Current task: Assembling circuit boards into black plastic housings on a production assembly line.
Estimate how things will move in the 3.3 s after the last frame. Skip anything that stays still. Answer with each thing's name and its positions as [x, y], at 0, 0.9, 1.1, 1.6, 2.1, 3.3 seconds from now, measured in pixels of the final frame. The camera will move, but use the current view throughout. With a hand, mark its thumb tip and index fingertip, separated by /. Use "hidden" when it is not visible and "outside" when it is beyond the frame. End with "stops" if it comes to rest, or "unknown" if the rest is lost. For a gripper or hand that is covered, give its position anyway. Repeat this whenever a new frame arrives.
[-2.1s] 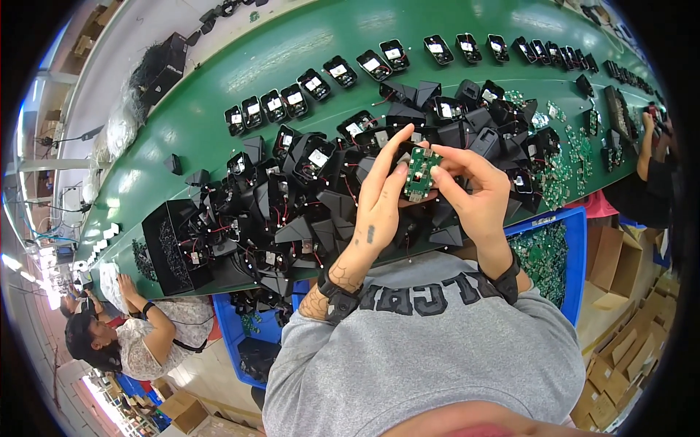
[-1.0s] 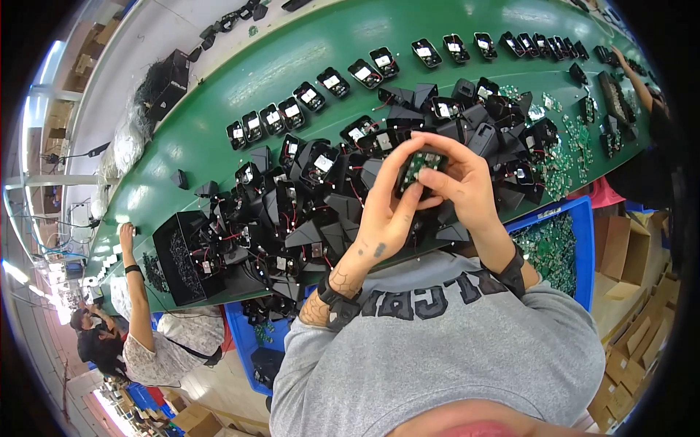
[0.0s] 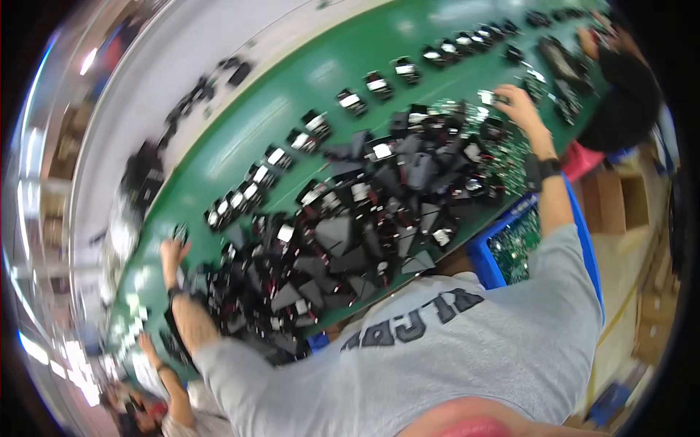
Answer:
black plastic housing: [180, 234] [185, 247] stops
green circuit board: [179, 233] [183, 247] stops
black plastic housing: [214, 220] [168, 225] [202, 276] [323, 235] [320, 247] [340, 255]
left hand: [187, 245]/[180, 246] [183, 205]/[182, 200] [220, 258]/[219, 240] [326, 250]/[315, 206] [313, 257]/[301, 225] [331, 265]/[316, 229]
right hand: [499, 105]/[496, 92] [532, 121]/[527, 105] [527, 99]/[525, 85] [474, 104]/[475, 99] [497, 188]/[501, 172] [530, 174]/[519, 149]

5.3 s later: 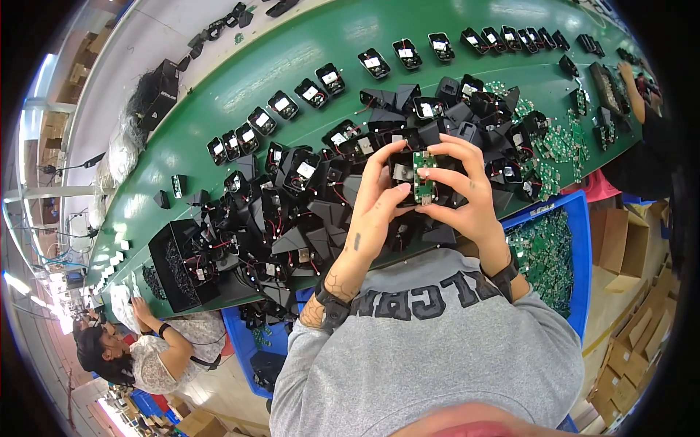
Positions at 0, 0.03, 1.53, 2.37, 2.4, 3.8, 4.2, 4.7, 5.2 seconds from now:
black plastic housing: [405, 175] [404, 176] [386, 193] [375, 194] [374, 194] [375, 203] [383, 210] [392, 199] [391, 187]
green circuit board: [423, 178] [423, 180] [396, 181] [392, 175] [392, 175] [392, 199] [389, 196] [386, 197] [379, 191]
left hand: [407, 189]/[399, 143] [406, 190]/[400, 144] [400, 188]/[374, 176] [393, 184]/[366, 178] [393, 184]/[366, 179] [386, 199]/[367, 176] [379, 194]/[371, 169] [394, 205]/[385, 162] [383, 204]/[371, 149]
right hand: [423, 208]/[426, 174] [423, 209]/[426, 174] [421, 186]/[416, 185] [414, 185]/[417, 183] [413, 185]/[417, 183] [413, 219]/[402, 165] [417, 231]/[397, 188] [408, 228]/[393, 193] [400, 213]/[388, 191]

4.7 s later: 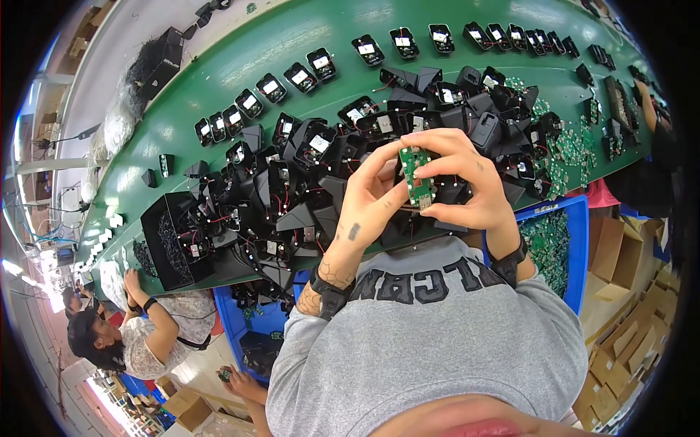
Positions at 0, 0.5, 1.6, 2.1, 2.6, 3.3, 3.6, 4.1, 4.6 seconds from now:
black plastic housing: [407, 180] [407, 168] [417, 166] [204, 150] [170, 160] stops
green circuit board: [417, 176] [408, 169] [418, 168] [221, 146] [200, 153] [170, 164] stops
black plastic housing: [203, 132] [203, 132] [203, 132] [203, 132] [203, 132] [134, 133] [276, 176] [410, 167] [421, 174]
green circuit board: hidden hidden hidden hidden hidden [574, 128] [584, 127] [517, 133] [458, 161]
left hand: [415, 186]/[408, 141] [406, 184]/[395, 126] [417, 182]/[398, 124] [226, 151]/[209, 121] [178, 152]/[173, 154] [148, 129]/[150, 119] [240, 186]/[258, 151] [404, 170]/[411, 139] [420, 176]/[425, 145]
right hand: [429, 211]/[420, 173] [421, 195]/[414, 170] [426, 167]/[419, 132] [572, 134]/[570, 119] [569, 134]/[577, 129] [571, 145]/[574, 135] [583, 130]/[588, 120] [514, 161]/[516, 119] [458, 194]/[461, 156]

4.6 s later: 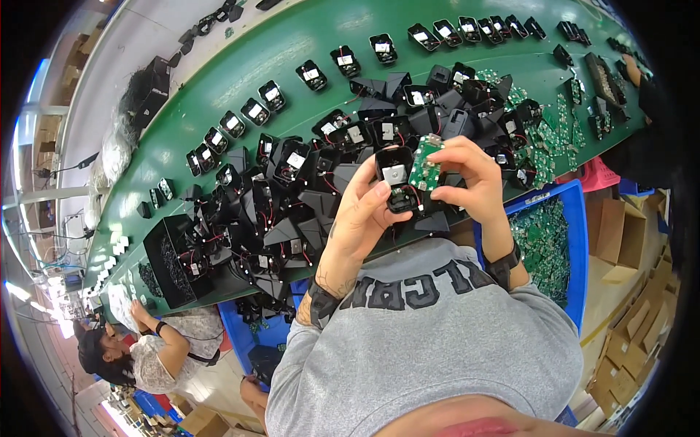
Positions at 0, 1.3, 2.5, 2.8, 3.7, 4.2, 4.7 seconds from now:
black plastic housing: [397, 179] [379, 171] [398, 190] [399, 188] [389, 180] [382, 185] [379, 210]
green circuit board: [427, 163] [420, 188] [410, 190] [413, 188] [404, 182] [401, 168] [405, 174]
left hand: [385, 183]/[393, 151] [382, 180]/[364, 142] [406, 200]/[399, 156] [400, 194]/[399, 156] [404, 195]/[393, 154] [398, 185]/[376, 157] [394, 191]/[390, 183]
right hand: [431, 195]/[429, 158] [413, 224]/[437, 166] [427, 215]/[419, 181] [428, 209]/[424, 183] [425, 177]/[420, 170] [416, 195]/[416, 184] [410, 198]/[415, 192]

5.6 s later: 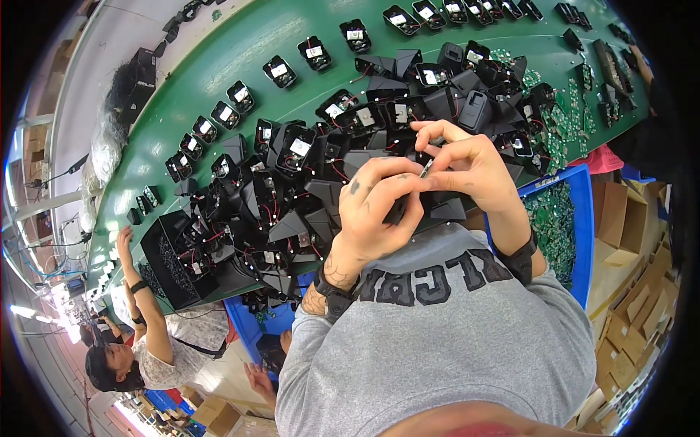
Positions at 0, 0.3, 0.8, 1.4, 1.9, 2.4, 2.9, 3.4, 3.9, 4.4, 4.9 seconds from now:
black plastic housing: [396, 205] [392, 206] [377, 193] [392, 199] [406, 184] [409, 184] [398, 169] [437, 191] [429, 176] [426, 194] [133, 185]
green circuit board: [427, 168] [425, 172] [404, 187] [425, 198] [427, 177] [416, 186] [399, 169] [438, 191] [430, 180] [425, 195] [132, 184]
left hand: [412, 187]/[417, 179] [412, 190]/[412, 183] [396, 194]/[373, 157] [419, 223]/[409, 165] [412, 197]/[401, 150] [407, 185]/[398, 129] [407, 186]/[380, 124] [397, 188]/[376, 132] [398, 179]/[376, 120] [394, 187]/[384, 132] [134, 186]/[132, 186]
right hand: [426, 190]/[431, 182] [426, 186]/[441, 158] [442, 219]/[423, 159] [438, 221]/[433, 178] [434, 213]/[432, 164] [429, 207]/[423, 179] [425, 199]/[408, 170] [400, 186]/[385, 145] [404, 174]/[393, 135] [406, 180]/[397, 140] [591, 141]/[587, 125]

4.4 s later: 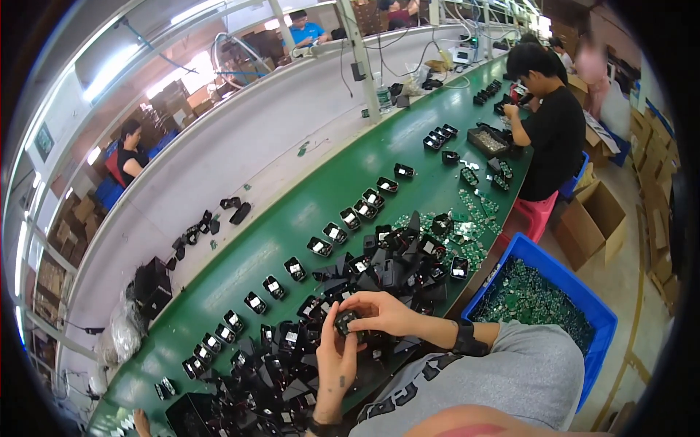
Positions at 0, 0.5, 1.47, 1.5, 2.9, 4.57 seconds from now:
black plastic housing: [347, 322] [162, 363] hidden hidden [198, 355] [198, 355]
green circuit board: [346, 322] [161, 362] hidden hidden [196, 355] [196, 355]
black plastic housing: [192, 368] [192, 368] [168, 350] [180, 355] [347, 320] [337, 336]
green circuit board: hidden hidden hidden hidden [360, 303] [352, 325]
left hand: [348, 336]/[329, 307] [160, 367]/[157, 367] [155, 361]/[153, 350] [168, 371]/[166, 359] [346, 327]/[333, 310] [355, 333]/[337, 318]
right hand: [351, 329]/[338, 309] [483, 218]/[478, 211] [470, 212]/[468, 200] [464, 215]/[460, 202] [383, 307]/[361, 293] [367, 327]/[366, 321]

